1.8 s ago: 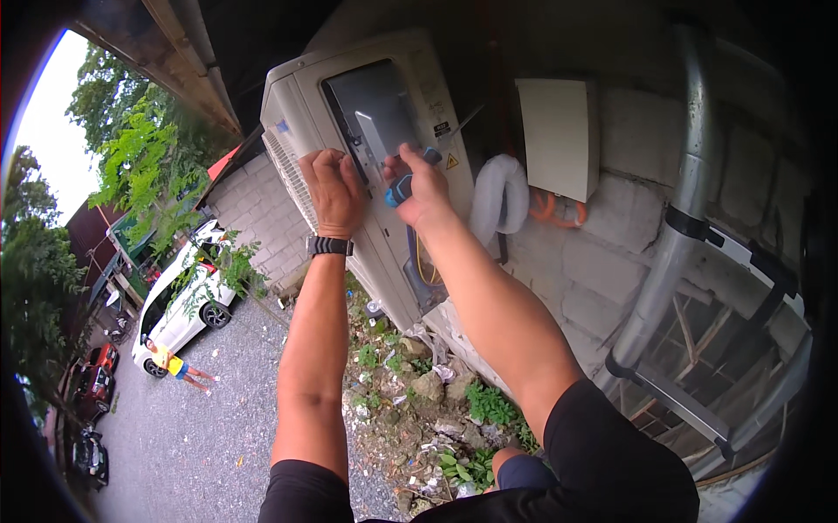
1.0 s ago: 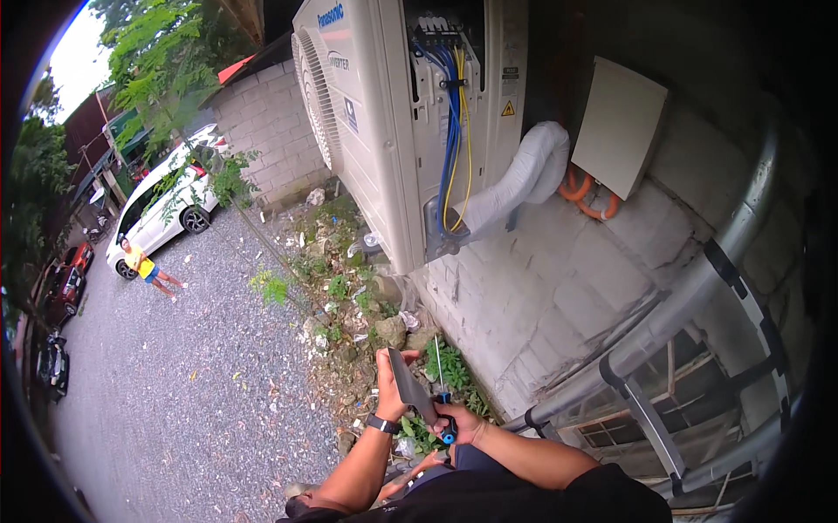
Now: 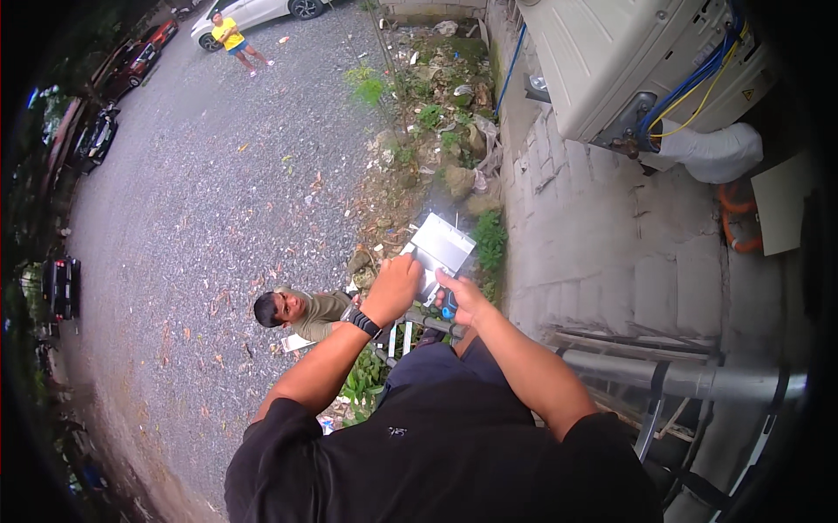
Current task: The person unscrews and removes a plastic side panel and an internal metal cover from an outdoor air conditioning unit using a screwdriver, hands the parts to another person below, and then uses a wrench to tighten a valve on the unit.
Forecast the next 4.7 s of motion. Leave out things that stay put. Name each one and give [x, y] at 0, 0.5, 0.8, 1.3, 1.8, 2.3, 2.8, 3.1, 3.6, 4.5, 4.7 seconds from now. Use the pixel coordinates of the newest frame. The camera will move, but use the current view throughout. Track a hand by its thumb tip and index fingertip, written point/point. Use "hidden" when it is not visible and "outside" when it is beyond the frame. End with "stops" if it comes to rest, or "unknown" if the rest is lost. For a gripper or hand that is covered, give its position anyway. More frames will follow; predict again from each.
metal cover plate: [437, 256] [417, 268] [402, 278] [363, 285] [322, 278] [335, 260] hidden hidden hidden hidden hidden
blue-handled screwdriver: [452, 295] [439, 307] [438, 311] [514, 305] [547, 314] [549, 322] [621, 335] [618, 330] [651, 341] hidden hidden
blue and yellow wire bundle: [694, 85] [694, 85] [694, 85] [694, 85] [694, 85] [694, 85] [694, 85] [715, 96] [718, 83] stops
left hand: [417, 278]/[414, 272] [389, 282]/[385, 266] [384, 299]/[388, 299] [363, 307]/[367, 309] [339, 298]/[329, 297] [404, 297]/[406, 295] [635, 129]/[631, 112] [673, 153]/[666, 139] [666, 126]/[666, 83] unknown
right hand: [436, 272]/[438, 277] [423, 283]/[423, 288] [415, 292]/[419, 294] [497, 316]/[503, 313] [535, 335]/[541, 324] [541, 331]/[552, 324] [615, 348]/[634, 335] [611, 347]/[630, 333] [644, 358]/[664, 346] unknown

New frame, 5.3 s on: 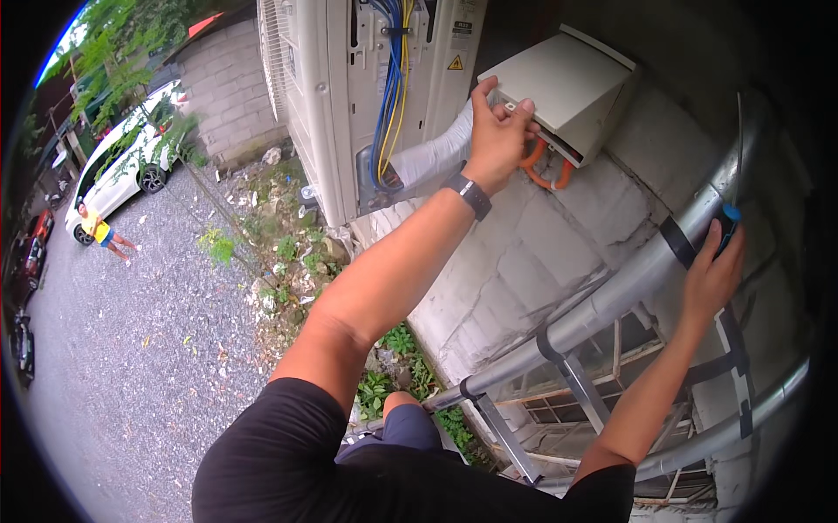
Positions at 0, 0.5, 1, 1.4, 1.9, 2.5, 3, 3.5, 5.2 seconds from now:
blue-handled screwdriver: [731, 209] [727, 208] [726, 207] [723, 206] [724, 208] [722, 211] [739, 230] [734, 224] [727, 229]
hinged breaker box lid: [554, 78] [553, 39] [553, 42] [555, 71] [557, 90] [558, 36] [559, 33] [560, 30] [549, 36]
left hand: [537, 100]/[505, 82] [529, 18]/[527, 34] [529, 19]/[525, 38] [518, 84]/[521, 99] [519, 116]/[527, 128] [514, 13]/[523, 25] [534, 19]/outside [517, 17]/outside [408, 145]/[399, 148]
right hand: [718, 222]/[736, 217] [716, 220]/[732, 216] [715, 220]/[731, 212] [713, 220]/[729, 210] [715, 223]/[732, 214] [712, 227]/[727, 216] [721, 239]/[738, 234] [717, 232]/[732, 228] [713, 236]/[726, 227]

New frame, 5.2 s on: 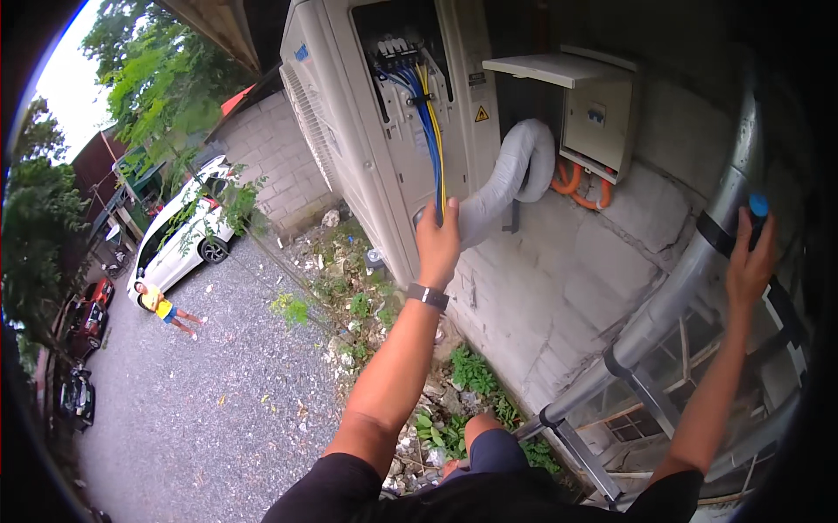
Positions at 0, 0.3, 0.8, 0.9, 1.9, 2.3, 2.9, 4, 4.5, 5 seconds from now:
blue-handled screwdriver: [758, 203] [756, 199] [758, 193] [756, 193] [559, 400] [560, 408] [576, 424] [525, 433] [432, 381] [434, 344]
adjustable wrench: hidden hidden hidden hidden hidden hidden hidden [398, 497] [418, 410] [436, 365]
blue and yellow wire bundle: [433, 146] [437, 156] [463, 141] [460, 143] [519, 150] stops
left hand: [458, 201]/[451, 205] [467, 223]/[461, 217] [513, 229]/[466, 199] [502, 236]/[456, 206] outside [406, 492]/[400, 494] [424, 505]/[423, 506] [414, 498]/[397, 493] [416, 396]/[419, 387] [425, 327]/[442, 336]
right hand: [746, 215]/[757, 200] [746, 209]/[759, 196] [748, 205]/[760, 189] [746, 205]/[759, 189] [554, 404]/[558, 405] [557, 414]/[559, 414] [577, 435]/[584, 424] [520, 443]/[529, 435] [438, 393]/[444, 383] [450, 371]/[449, 356]

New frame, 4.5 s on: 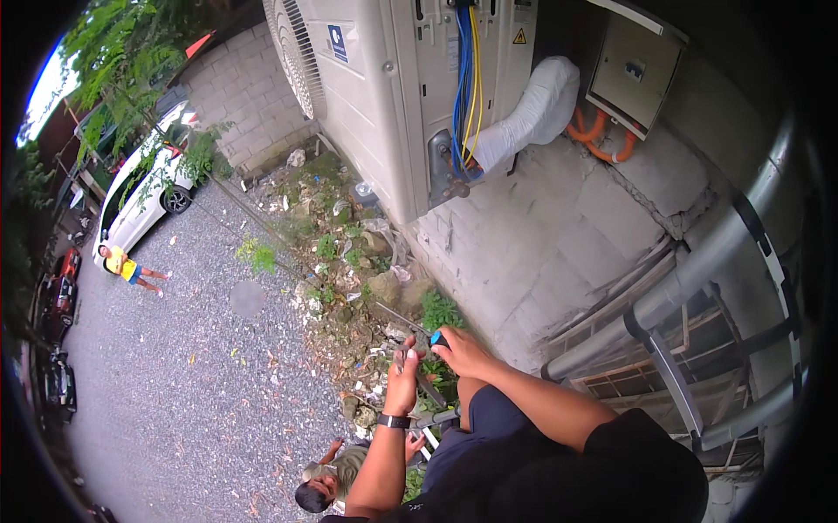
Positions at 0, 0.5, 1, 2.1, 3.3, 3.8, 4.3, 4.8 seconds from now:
blue-handled screwdriver: [429, 335] [441, 295] hidden [449, 135] stops
adjustable wrench: [414, 369] [444, 319] [468, 271] [443, 245] [440, 225] stops
blue and yellow wire bundle: [467, 85] [467, 85] [467, 85] [480, 59] [485, 60] stops
left hand: [412, 353]/[412, 341] [430, 275]/[448, 285] [438, 219]/[440, 228] [467, 164]/[447, 151] stops
right hand: [436, 349]/[442, 337] [460, 327]/[459, 309] [475, 293]/[477, 279] [454, 219]/[435, 220] [452, 208]/[436, 217] [450, 211]/[436, 223] [447, 208]/[432, 220] [446, 232]/[436, 254]

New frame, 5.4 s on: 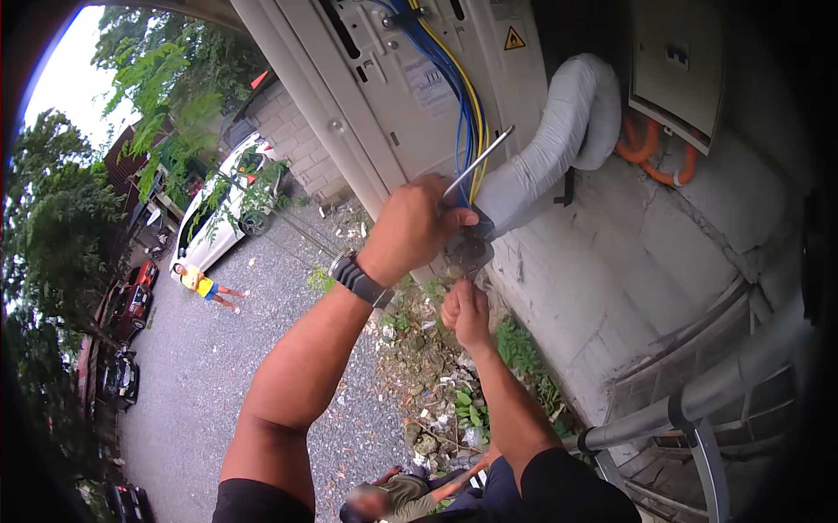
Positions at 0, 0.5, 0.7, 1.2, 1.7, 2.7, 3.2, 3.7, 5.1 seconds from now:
blue-handled screwdriver: [458, 182] [417, 247] [361, 329] [411, 315] [476, 286] [485, 166] [472, 180] [290, 225] hidden
adjustable wrench: [467, 278] [471, 277] [481, 273] [481, 279] [505, 264] [422, 287] [407, 257] [388, 264] [459, 289]
blue and yellow wire bundle: [465, 89] [444, 115] [444, 115] [444, 115] [444, 115] [453, 73] [452, 82] [417, 106] [417, 106]
left hand: [478, 217]/[455, 197] [445, 247]/[434, 231] [364, 310]/[382, 305] [397, 298]/[418, 301] [471, 277]/[489, 282] [493, 199]/[476, 185] [473, 211]/[447, 198] [304, 213]/[323, 229] [411, 286]/[417, 281]
right hand: [469, 274]/[468, 302] [462, 280]/[464, 301] [478, 271]/[477, 297] [461, 274]/[472, 293] [477, 266]/[485, 280] [451, 244]/[434, 242] [453, 215]/[422, 226] [433, 207]/[420, 231] [449, 250]/[457, 261]

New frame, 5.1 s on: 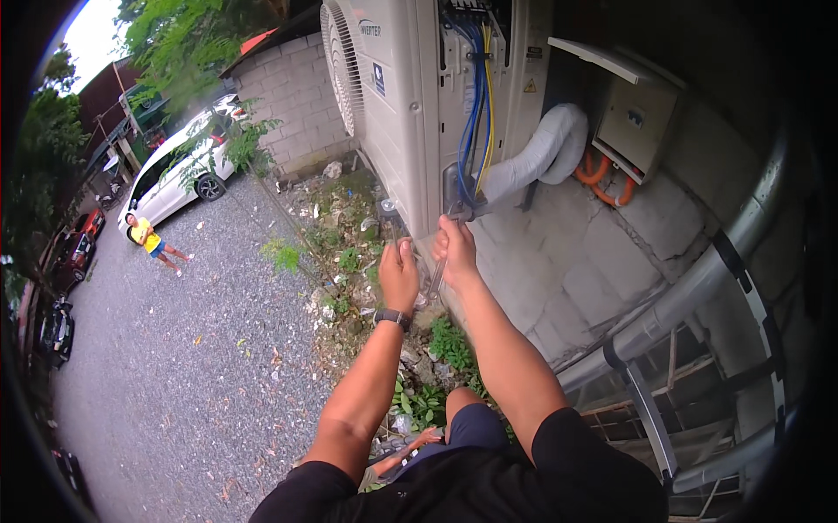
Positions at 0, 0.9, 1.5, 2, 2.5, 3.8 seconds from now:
blue-handled screwdriver: hidden [454, 204] [465, 189] [461, 193] [474, 175] [451, 204]
adjustable wrench: [445, 248] [499, 354] [441, 257] [446, 259] [438, 260] [444, 327]
left hand: [406, 242]/[408, 241] [453, 202]/[457, 192] [456, 194]/[462, 191] [453, 205]/[460, 191] [464, 185]/[463, 180] [452, 202]/[451, 189]
right hand: [444, 217]/[446, 227] [491, 338]/[488, 336] [465, 227]/[450, 225] [465, 230]/[454, 234] [450, 216]/[440, 223] [443, 301]/[437, 307]

